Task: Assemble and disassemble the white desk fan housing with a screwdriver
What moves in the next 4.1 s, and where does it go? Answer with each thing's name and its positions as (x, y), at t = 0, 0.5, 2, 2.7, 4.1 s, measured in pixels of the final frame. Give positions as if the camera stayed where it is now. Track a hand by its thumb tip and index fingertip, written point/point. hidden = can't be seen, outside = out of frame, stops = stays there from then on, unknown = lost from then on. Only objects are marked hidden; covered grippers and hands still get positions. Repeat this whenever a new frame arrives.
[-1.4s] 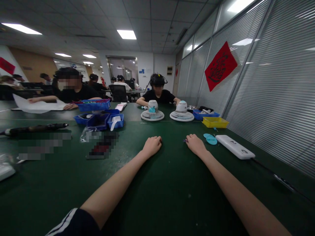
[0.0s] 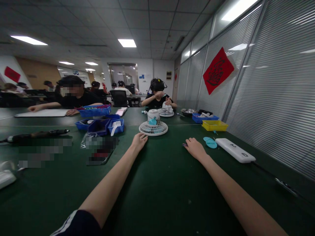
white desk fan with turquoise blades: (154, 125) (154, 126) (163, 133) (162, 135) (170, 152)
screwdriver with clear purple handle: (185, 144) (184, 145) hidden (176, 133) (192, 139)
right hand: (185, 145)/(185, 144) (185, 146)/(185, 144) (186, 138)/(185, 139) (174, 133)/(173, 133) (183, 137)/(187, 143)

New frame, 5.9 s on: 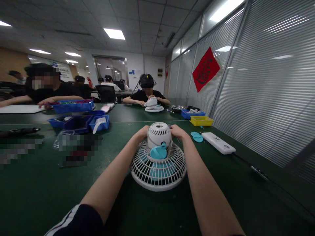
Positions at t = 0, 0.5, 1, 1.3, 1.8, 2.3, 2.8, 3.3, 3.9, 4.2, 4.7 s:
screwdriver with clear purple handle: hidden hidden hidden hidden hidden (175, 117) (180, 103) (171, 101) (169, 106) stops
right hand: (163, 132)/(168, 134) (165, 132)/(165, 133) (168, 134)/(171, 137) (169, 131)/(170, 130) (172, 122)/(172, 121) (172, 120)/(171, 120) (173, 96)/(170, 103) (166, 90)/(165, 108) (164, 94)/(165, 108) (163, 94)/(166, 108) (161, 103)/(163, 106)

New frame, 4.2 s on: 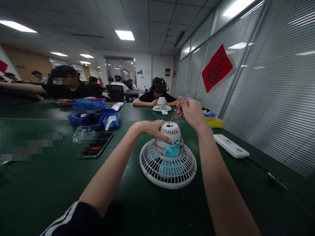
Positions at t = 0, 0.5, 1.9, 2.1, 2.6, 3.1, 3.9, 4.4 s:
right hand: (177, 93)/(177, 108) (173, 103)/(175, 106) (166, 114)/(173, 115) (167, 114)/(173, 117) (168, 114)/(170, 117) (169, 114)/(171, 116) (169, 111)/(171, 114) (171, 110)/(170, 114)

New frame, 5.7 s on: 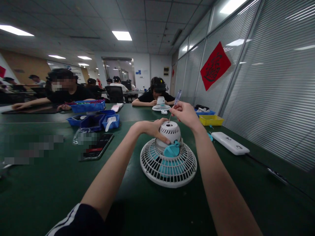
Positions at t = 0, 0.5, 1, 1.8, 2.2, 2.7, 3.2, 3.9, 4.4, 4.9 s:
left hand: (169, 145)/(168, 120) (168, 145)/(168, 121) (158, 135)/(161, 125) (161, 131)/(154, 133) (160, 129)/(155, 133) (160, 131)/(154, 134) (158, 132)/(153, 133) (159, 132)/(153, 132) (160, 132)/(154, 132) (161, 131)/(154, 132)

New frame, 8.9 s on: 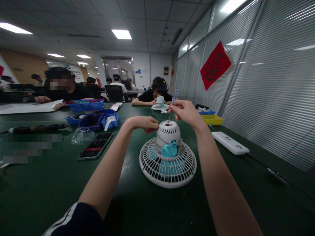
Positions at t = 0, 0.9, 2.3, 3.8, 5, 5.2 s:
right hand: (170, 107)/(169, 111) (171, 106)/(172, 111) (172, 105)/(174, 110) (173, 105)/(175, 110) (171, 104)/(173, 110) (170, 104)/(171, 109)

